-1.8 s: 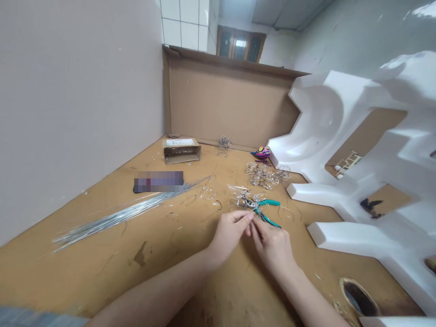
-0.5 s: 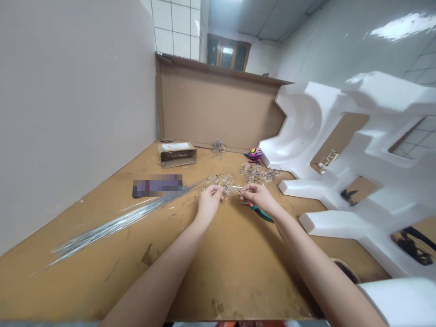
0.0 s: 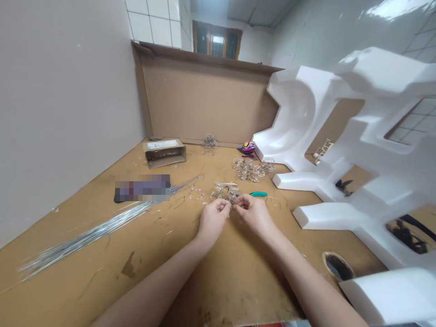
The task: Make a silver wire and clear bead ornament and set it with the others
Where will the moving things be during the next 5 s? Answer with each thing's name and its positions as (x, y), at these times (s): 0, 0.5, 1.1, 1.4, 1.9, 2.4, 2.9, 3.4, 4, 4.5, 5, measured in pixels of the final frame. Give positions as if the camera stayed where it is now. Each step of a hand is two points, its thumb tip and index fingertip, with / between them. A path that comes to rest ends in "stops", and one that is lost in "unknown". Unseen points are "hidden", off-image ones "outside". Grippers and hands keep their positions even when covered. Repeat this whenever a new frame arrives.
silver wire and clear bead ornament: (225, 193) (226, 196) (226, 196) (225, 198) (229, 199) (227, 199) (233, 207) (234, 214) stops
right hand: (236, 206)/(233, 206) (238, 206)/(232, 207) (236, 209)/(233, 212) (236, 211)/(234, 212) (241, 210)/(236, 209) (233, 211)/(230, 210) (240, 197)/(237, 198) (236, 213)/(231, 214) (235, 202)/(235, 206) (235, 207)/(235, 207) (237, 210)/(237, 211)

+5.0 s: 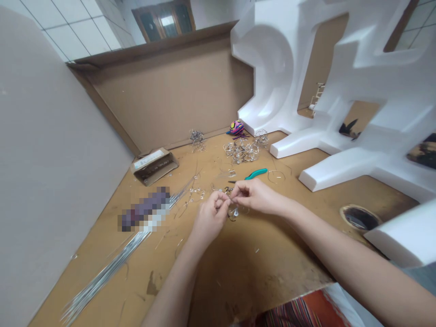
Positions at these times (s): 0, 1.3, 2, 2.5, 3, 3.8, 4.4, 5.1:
silver wire and clear bead ornament: (232, 206) (236, 216) (232, 216) (220, 201) (230, 208) (233, 226) (233, 224) (233, 221)
short silver wire tie: (230, 198) (232, 197) (225, 195) (220, 185) (232, 188) (229, 198) stops
left hand: (229, 201)/(228, 205) (230, 204)/(232, 188) (222, 198)/(227, 200) (193, 191)/(195, 194) (218, 193)/(218, 200) (227, 196)/(228, 200) (225, 194)/(228, 198) (226, 199)/(231, 201)
right hand: (234, 201)/(234, 202) (236, 195)/(235, 196) (230, 194)/(230, 197) (250, 186)/(250, 186) (246, 185)/(248, 185) (231, 205)/(229, 203) (230, 200)/(232, 200) (231, 202)/(233, 199)

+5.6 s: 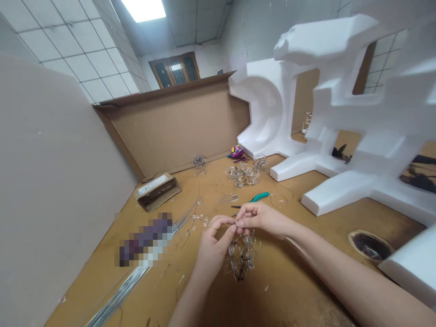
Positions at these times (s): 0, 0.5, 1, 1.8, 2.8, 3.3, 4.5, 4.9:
silver wire and clear bead ornament: (240, 254) (244, 260) (241, 253) (242, 250) (244, 247) stops
left hand: (235, 225)/(235, 225) (240, 228)/(239, 232) (233, 225)/(231, 229) (236, 228)/(236, 232) (240, 234)/(239, 234) (235, 231)/(236, 235) (231, 226)/(234, 229) (235, 227)/(240, 229)
right hand: (237, 224)/(238, 224) (238, 227)/(239, 226) (238, 223)/(241, 222) (242, 234)/(239, 232) (240, 230)/(241, 230) (245, 227)/(243, 227) (236, 222)/(241, 224) (237, 234)/(239, 235)

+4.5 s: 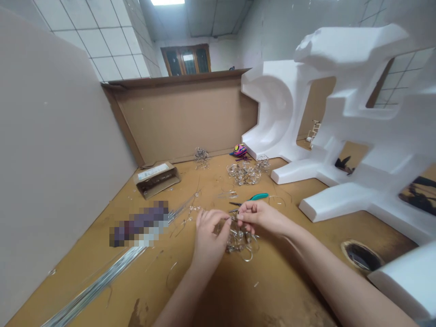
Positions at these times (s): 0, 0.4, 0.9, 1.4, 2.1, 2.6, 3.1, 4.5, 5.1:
silver wire and clear bead ornament: (240, 238) (241, 241) (237, 234) (235, 235) (234, 229) (238, 236) (237, 243) (235, 227) (240, 223)
left hand: (229, 218)/(232, 222) (234, 220)/(238, 222) (231, 217)/(233, 221) (231, 218)/(234, 220) (233, 222)/(235, 224) (238, 230)/(238, 210) (234, 220)/(235, 209) (216, 210)/(217, 212) (228, 213)/(226, 207)
right hand: (235, 214)/(239, 218) (236, 225)/(236, 227) (233, 215)/(233, 218) (232, 218)/(230, 220) (234, 215)/(237, 215) (238, 225)/(240, 221) (240, 214)/(239, 216) (242, 222)/(243, 221) (244, 225)/(240, 202)

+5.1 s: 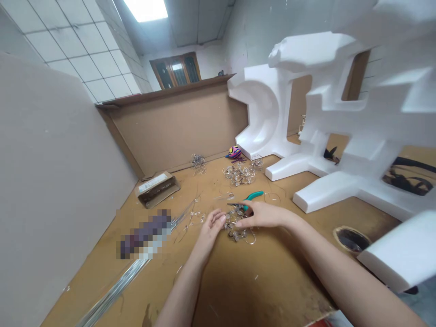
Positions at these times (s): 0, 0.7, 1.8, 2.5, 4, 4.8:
silver wire and clear bead ornament: (237, 224) (222, 209) (225, 212) (224, 211) (230, 210) (230, 210)
left hand: (225, 216)/(223, 210) (212, 211)/(214, 212) (217, 216)/(216, 210) (211, 211)/(211, 205) (218, 215)/(208, 198) (219, 217)/(215, 212)
right hand: (240, 226)/(236, 204) (239, 193)/(236, 193) (230, 210)/(240, 214) (236, 209)/(231, 194) (243, 205)/(241, 196) (243, 205)/(242, 197)

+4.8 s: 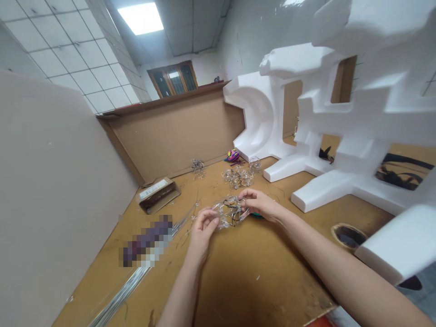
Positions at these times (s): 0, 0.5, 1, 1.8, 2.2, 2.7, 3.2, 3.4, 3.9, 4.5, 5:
silver wire and clear bead ornament: (230, 213) (230, 215) (226, 217) (225, 218) (227, 217) (226, 215) (225, 217) (223, 217) (218, 214) stops
left hand: (219, 220)/(216, 215) (216, 218)/(212, 217) (213, 219)/(209, 217) (211, 218)/(207, 215) (213, 217)/(208, 216) (214, 216)/(210, 213) (214, 219)/(210, 216) (211, 219)/(208, 216) (204, 219)/(203, 216) (208, 219)/(207, 217) (208, 218)/(208, 216)
right hand: (242, 206)/(241, 199) (244, 208)/(243, 203) (236, 205)/(234, 201) (236, 213)/(234, 204) (238, 214)/(240, 204) (239, 213)/(238, 206) (235, 207)/(236, 204) (234, 205)/(233, 202) (235, 203)/(236, 193) (232, 228)/(225, 196) (234, 213)/(230, 193)

